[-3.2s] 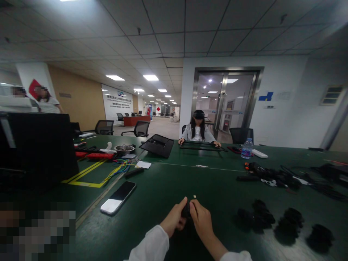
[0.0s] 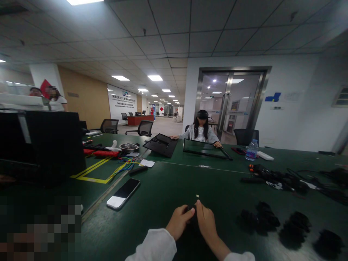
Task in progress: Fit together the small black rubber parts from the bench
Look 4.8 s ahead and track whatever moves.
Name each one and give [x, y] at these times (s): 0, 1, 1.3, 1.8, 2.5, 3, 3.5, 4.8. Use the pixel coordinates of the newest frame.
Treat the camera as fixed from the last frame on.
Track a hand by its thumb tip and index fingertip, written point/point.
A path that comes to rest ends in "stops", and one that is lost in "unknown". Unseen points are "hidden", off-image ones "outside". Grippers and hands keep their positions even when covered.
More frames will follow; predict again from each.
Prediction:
black threaded connector body: [191, 216] [191, 214] [194, 210] [194, 210] [190, 215] [190, 206] stops
black round cap nut: [195, 215] [194, 212] [198, 209] [197, 210] [193, 213] [196, 206] stops
left hand: [194, 207]/[195, 214] [190, 204]/[194, 211] [197, 218]/[195, 200] [198, 216]/[196, 203] [189, 201]/[192, 213] [191, 207]/[188, 196] [189, 216]/[193, 197] [191, 216]/[192, 198]
right hand: [197, 201]/[193, 212] [196, 202]/[192, 209] [200, 198]/[194, 203] [199, 200]/[194, 205] [195, 203]/[191, 211] [199, 199]/[193, 203] stops

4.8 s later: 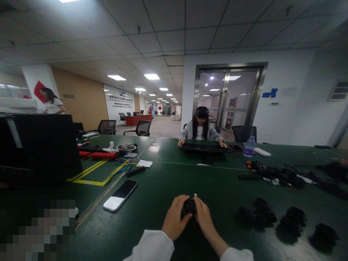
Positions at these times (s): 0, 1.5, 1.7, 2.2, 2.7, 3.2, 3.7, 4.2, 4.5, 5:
left hand: [188, 215]/[189, 197] [122, 189]/[118, 181] [132, 190]/[128, 182] [150, 194]/[149, 187] [174, 207]/[173, 191] [189, 215]/[189, 197] [187, 214]/[187, 196] [188, 211]/[186, 196] stops

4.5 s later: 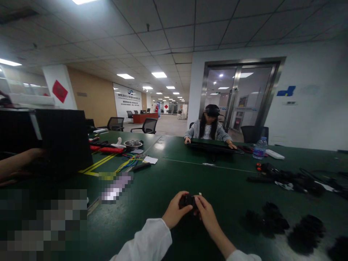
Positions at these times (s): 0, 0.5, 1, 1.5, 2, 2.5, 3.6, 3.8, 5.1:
left hand: [191, 207]/[190, 194] [190, 208]/[190, 193] [190, 202]/[189, 199] [185, 196]/[186, 194] [183, 194]/[185, 199] [189, 205]/[189, 192] [185, 196]/[186, 194] [188, 205]/[187, 192] [188, 203]/[187, 193]

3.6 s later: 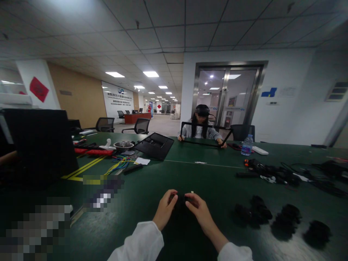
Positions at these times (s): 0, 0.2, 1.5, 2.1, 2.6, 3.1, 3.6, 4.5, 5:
black threaded connector body: [178, 199] [177, 199] [177, 198] [175, 198] [172, 195] [167, 193] [158, 190] [165, 191] [179, 199]
black round cap nut: [184, 200] [184, 199] [183, 199] [183, 200] [184, 197] [198, 191] [201, 189] [195, 193] [187, 199]
left hand: [176, 196]/[178, 193] [180, 204]/[179, 192] [180, 202]/[179, 192] [177, 198]/[178, 193] [176, 200]/[174, 190] [170, 198]/[167, 186] [161, 195]/[155, 185] [163, 194]/[162, 186] [172, 204]/[179, 191]
right hand: [187, 202]/[185, 195] [189, 201]/[187, 194] [187, 201]/[187, 195] [189, 200]/[187, 195] [191, 198]/[189, 193] [205, 191]/[199, 192] [204, 192]/[202, 190] [194, 195]/[196, 188] [190, 198]/[188, 193]

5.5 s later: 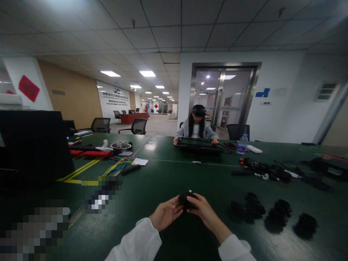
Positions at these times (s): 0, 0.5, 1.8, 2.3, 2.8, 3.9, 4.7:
black threaded connector body: [183, 199] [191, 191] hidden hidden outside stops
black round cap nut: [189, 201] [197, 193] hidden hidden [339, 257] stops
black connector with cap: [237, 209] [237, 209] [237, 209] [237, 209] [237, 209] [182, 202] [182, 198]
left hand: [175, 208]/[183, 195] [175, 204]/[182, 196] [174, 201]/[181, 194] [174, 200]/[181, 194] [171, 193]/[179, 196] [184, 204]/[186, 194] [183, 195]/[183, 198]
right hand: [190, 197]/[189, 193] [198, 192]/[198, 189] unknown

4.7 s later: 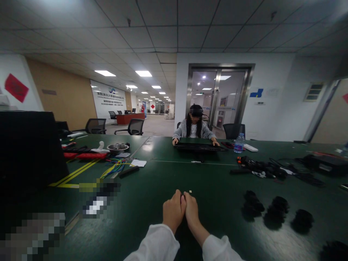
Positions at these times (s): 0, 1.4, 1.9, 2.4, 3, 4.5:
left hand: [183, 196]/[184, 199] [186, 203]/[183, 195] [184, 197]/[182, 197] [181, 195]/[182, 199] [178, 194]/[181, 201] [185, 204]/[183, 193]

